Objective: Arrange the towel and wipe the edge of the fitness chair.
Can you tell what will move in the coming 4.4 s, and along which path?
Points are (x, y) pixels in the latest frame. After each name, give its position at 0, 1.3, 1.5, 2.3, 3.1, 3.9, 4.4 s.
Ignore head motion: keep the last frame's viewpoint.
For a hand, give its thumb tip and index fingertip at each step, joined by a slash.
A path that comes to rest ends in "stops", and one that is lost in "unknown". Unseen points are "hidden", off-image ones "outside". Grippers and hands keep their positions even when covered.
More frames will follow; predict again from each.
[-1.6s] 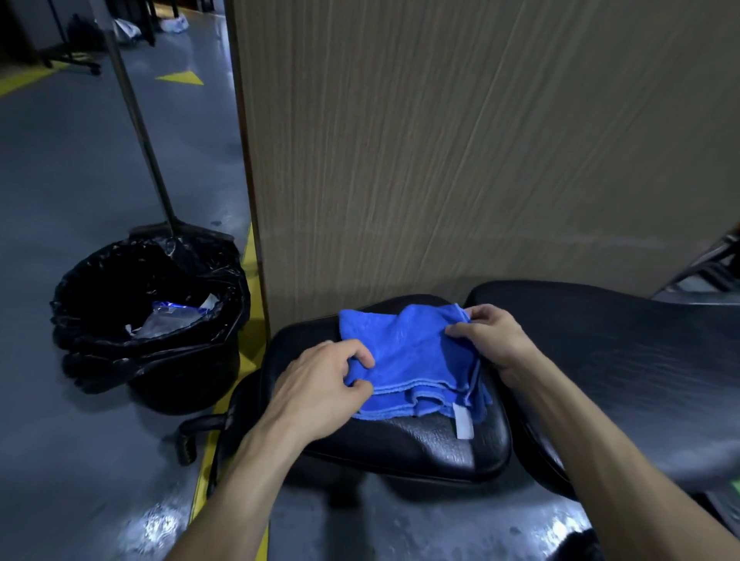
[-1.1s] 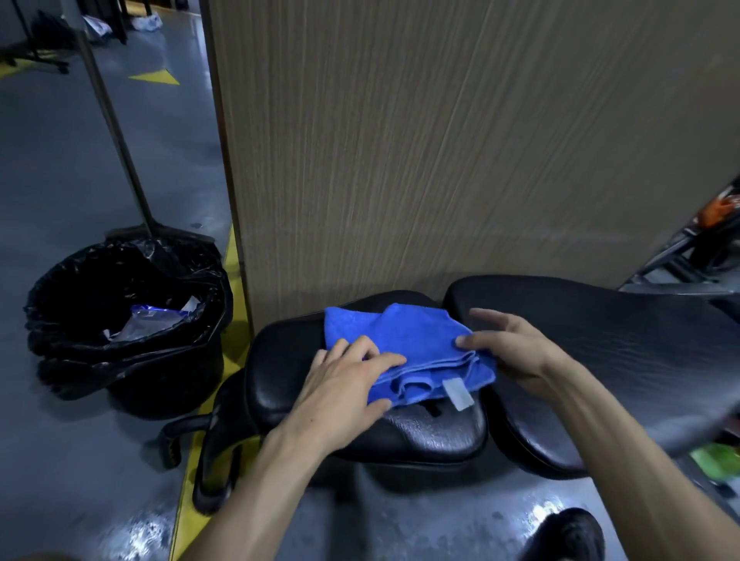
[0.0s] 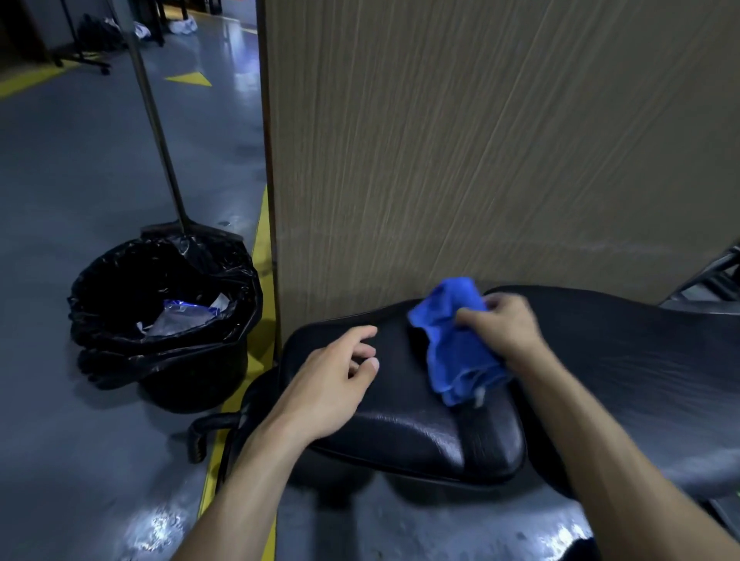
blue microfiber towel: (456, 341) (307, 335) (276, 399) (336, 458) (422, 463) (490, 479) (495, 495)
left hand: (374, 354)/(378, 321) (207, 341)/(233, 315) (192, 346)/(222, 320) (208, 372)/(245, 357) (288, 372)/(326, 369) (334, 384)/(370, 387) (376, 384)/(408, 390)
right hand: (451, 321)/(465, 320) (272, 319)/(303, 321) (250, 419)/(267, 391) (355, 503)/(308, 457) (421, 504)/(415, 436) (479, 503)/(512, 451) (519, 465)/(503, 452)

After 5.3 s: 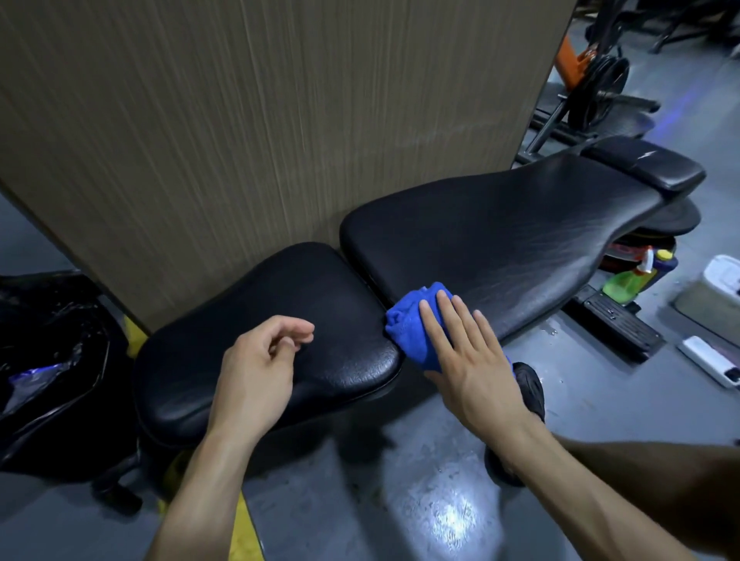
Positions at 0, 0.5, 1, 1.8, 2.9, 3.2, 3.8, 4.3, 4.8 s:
blue microfiber towel: (419, 324) (417, 320) (443, 328) (489, 343) (591, 252) (583, 258) (616, 228) (639, 220) (662, 203)
left hand: (284, 339)/(314, 333) (311, 342)/(341, 338) (379, 281)/(404, 282) (441, 279)/(463, 272) (546, 235)/(563, 230) (549, 220)/(564, 218) (553, 229)/(581, 226) (594, 192)/(610, 194) (583, 185)/(604, 186)
right hand: (433, 374)/(434, 306) (433, 358)/(435, 306) (454, 363)/(456, 314) (506, 324)/(539, 338) (589, 238)/(615, 248) (588, 242)/(620, 247) (624, 209)/(657, 229) (645, 201)/(652, 218) (664, 191)/(668, 201)

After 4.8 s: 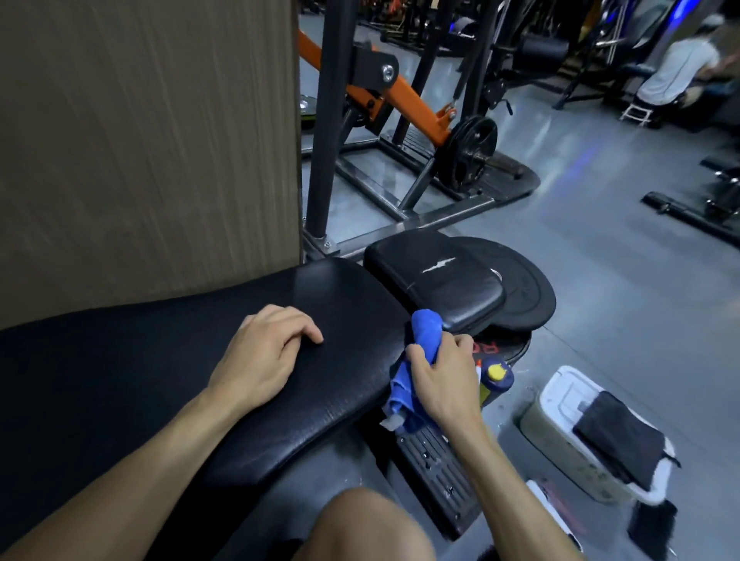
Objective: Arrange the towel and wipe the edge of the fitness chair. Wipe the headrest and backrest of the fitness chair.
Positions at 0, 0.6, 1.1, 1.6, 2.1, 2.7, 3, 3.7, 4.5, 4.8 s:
blue microfiber towel: (415, 364) (424, 324) (359, 262) (526, 328) (474, 308) (482, 325) (479, 322) (460, 257) (399, 244) (400, 243)
left hand: (291, 335)/(317, 342) (305, 335)/(324, 342) (299, 332)/(316, 337) (341, 314)/(361, 317) (364, 312)/(382, 310) (365, 311)/(385, 310) (363, 313)/(383, 308) stops
right hand: (418, 346)/(426, 360) (399, 294)/(401, 287) (354, 228)/(361, 236) (538, 298)/(537, 297) (457, 304)/(494, 284) (504, 299)/(508, 303) (498, 293)/(522, 302) (434, 222)/(440, 229) (356, 231)/(361, 243) (370, 221)/(376, 232)

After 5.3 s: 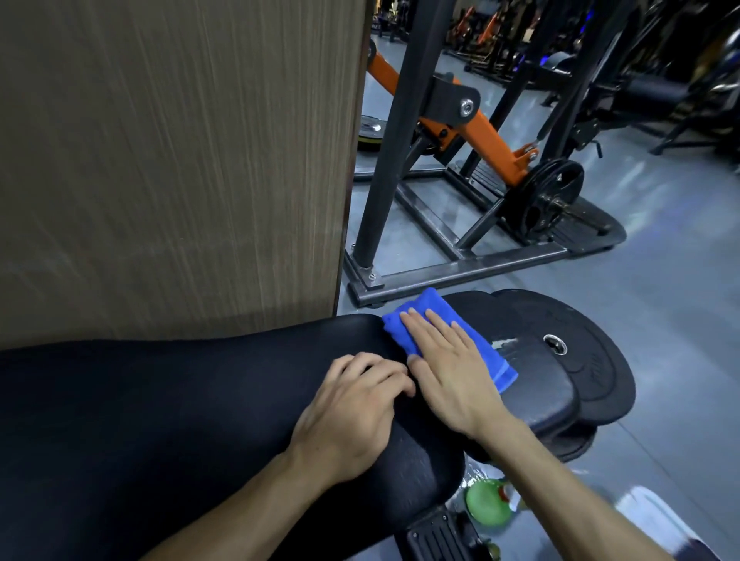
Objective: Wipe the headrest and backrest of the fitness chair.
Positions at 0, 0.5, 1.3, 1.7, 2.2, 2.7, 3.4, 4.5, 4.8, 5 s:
blue microfiber towel: (445, 335) (445, 340) (415, 320) (394, 315) (357, 331) (291, 343) (215, 353) outside outside outside
left hand: (389, 400)/(412, 394) (386, 397)/(414, 391) (392, 400)/(417, 389) (389, 398)/(409, 385) (198, 476)/(241, 439) outside outside outside outside outside
right hand: (418, 357)/(405, 313) (435, 339)/(429, 301) (377, 297)/(390, 301) (387, 280)/(391, 303) (326, 292)/(342, 303) (265, 315)/(282, 328) (190, 317)/(216, 322) outside outside outside

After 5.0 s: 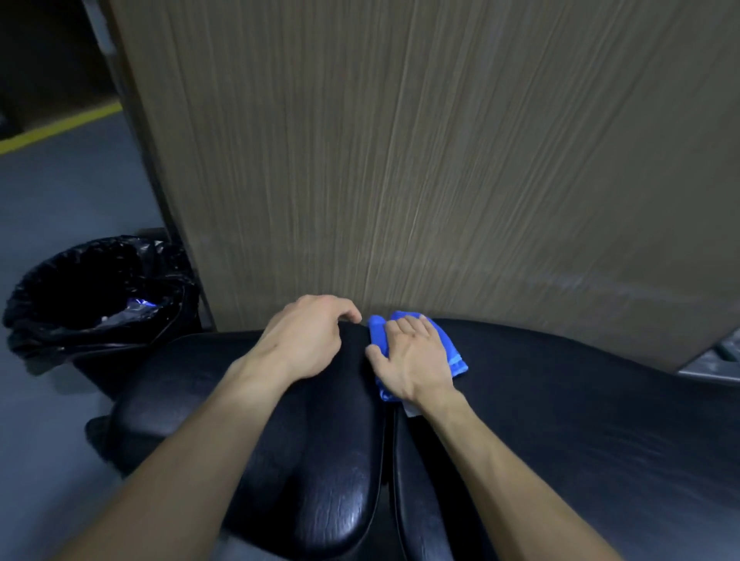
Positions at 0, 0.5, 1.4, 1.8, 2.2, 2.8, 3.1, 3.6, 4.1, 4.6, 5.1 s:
blue microfiber towel: (414, 353) (403, 345) (254, 336) (142, 435) (160, 364) (194, 415) (269, 357) (330, 351) (333, 372) (348, 483) (640, 537)
left hand: (324, 322)/(358, 319) (193, 383)/(235, 382) (47, 375)/(103, 357) (46, 374)/(105, 357) (51, 372)/(109, 355) (96, 372)/(151, 360) (133, 354)/(182, 348) (181, 353)/(225, 350) (224, 367)/(264, 365) (308, 400)/(348, 401) (343, 399)/(375, 405)
right hand: (373, 346)/(388, 339) (377, 316)/(384, 335) (211, 317)/(233, 326) (137, 482)/(100, 454) (119, 392)/(118, 345) (168, 453)/(167, 381) (246, 365)/(255, 321) (325, 354)/(327, 313) (327, 383)/(334, 332) (363, 514)/(346, 455) outside/(645, 526)

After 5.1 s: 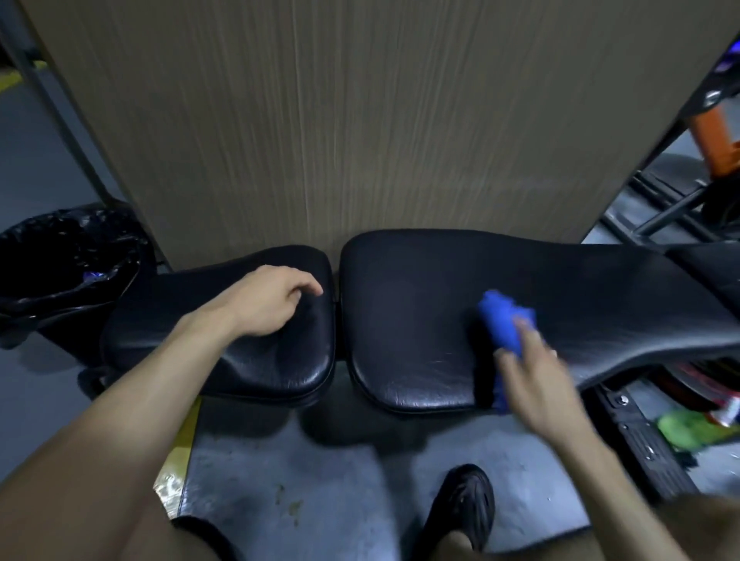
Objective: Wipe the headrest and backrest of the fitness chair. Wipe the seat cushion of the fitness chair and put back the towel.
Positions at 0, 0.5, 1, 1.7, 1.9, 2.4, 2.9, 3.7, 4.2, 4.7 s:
blue microfiber towel: (506, 330) (369, 343) (372, 332) (387, 240) (363, 256) (436, 281) (468, 344) (543, 321) (614, 302) (636, 313)
left hand: (293, 289)/(319, 291) (294, 289)/(317, 290) (289, 285)/(313, 285) (291, 272)/(317, 271) (301, 268)/(327, 266) (397, 288)/(396, 290) (387, 301)/(396, 296) (437, 294)/(449, 287) (509, 271)/(528, 266) (514, 279)/(528, 270)
right hand: (502, 352)/(513, 326) (333, 364)/(343, 317) (359, 359)/(351, 319) (365, 232)/(369, 213) (351, 264)/(343, 238) (425, 296)/(420, 266) (446, 364)/(448, 325) (548, 334)/(546, 305) (624, 320)/(614, 295) (646, 337)/(629, 314)

